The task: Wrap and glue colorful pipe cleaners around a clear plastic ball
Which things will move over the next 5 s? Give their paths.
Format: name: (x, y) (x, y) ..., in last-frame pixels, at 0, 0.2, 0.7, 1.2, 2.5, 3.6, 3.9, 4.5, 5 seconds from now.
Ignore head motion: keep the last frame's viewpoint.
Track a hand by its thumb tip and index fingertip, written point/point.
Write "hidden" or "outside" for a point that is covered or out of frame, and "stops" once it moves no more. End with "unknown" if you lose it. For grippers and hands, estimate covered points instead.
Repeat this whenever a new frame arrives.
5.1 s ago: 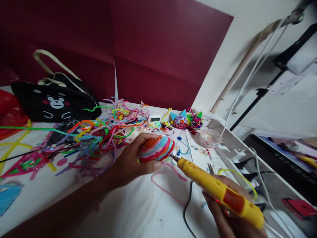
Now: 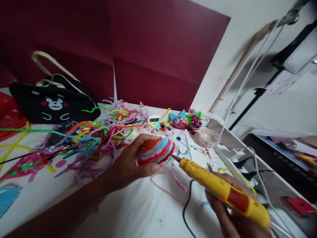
plastic ball wrapped in colorful pipe cleaners: (157, 151) (156, 151) (147, 141) (152, 147) (155, 154) (156, 155) (156, 153) (156, 152) (152, 151)
yellow hot glue gun: (223, 190) (229, 184) (164, 197) (162, 204) stops
left hand: (160, 167)/(159, 143) (158, 164)/(156, 140) (152, 153)/(149, 134) (155, 158)/(153, 139) (157, 170)/(159, 144) (159, 171)/(159, 147) (157, 168)/(159, 144) (158, 173)/(159, 137) (160, 168)/(161, 139)
right hand: (211, 196)/(214, 180) (215, 193)/(218, 178) (169, 210)/(172, 208) (176, 182)/(173, 170) (171, 158)/(175, 156) (173, 157)/(168, 143) (172, 153)/(169, 147) (168, 159)/(174, 138) (161, 164)/(171, 141)

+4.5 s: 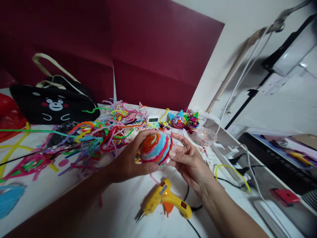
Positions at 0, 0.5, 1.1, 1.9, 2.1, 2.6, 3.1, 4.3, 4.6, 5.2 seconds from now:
plastic ball wrapped in colorful pipe cleaners: (157, 149) (153, 148) (152, 150) (147, 142) (147, 142) (145, 140) (147, 144) (151, 150) stops
yellow hot glue gun: (163, 196) (163, 196) (163, 196) (162, 195) (162, 194) (175, 181) (199, 158) (201, 174) (204, 173) (205, 177)
left hand: (159, 168)/(160, 135) (160, 163)/(161, 137) (157, 160)/(158, 139) (152, 152)/(151, 131) (153, 152)/(151, 131) (151, 150)/(149, 129) (154, 154)/(153, 132) (156, 162)/(158, 139) stops
right hand: (168, 154)/(173, 136) (162, 159)/(171, 139) (166, 158)/(170, 145) (177, 207)/(176, 203) (180, 203)/(175, 199) (194, 195)/(184, 176) (197, 176)/(201, 165) (196, 185)/(196, 174) (198, 184)/(198, 175) (198, 187)/(199, 175)

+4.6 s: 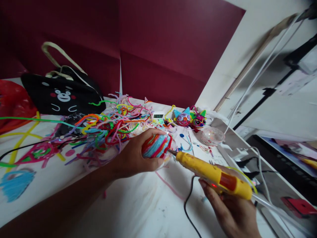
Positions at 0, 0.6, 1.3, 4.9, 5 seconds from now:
yellow hot glue gun: (213, 175) (214, 179) (214, 183) hidden (211, 186)

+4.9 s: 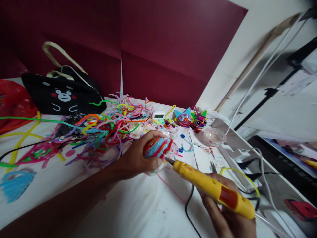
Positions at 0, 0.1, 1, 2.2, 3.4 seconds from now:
yellow hot glue gun: hidden (213, 188) (214, 187) (211, 191) (220, 169)

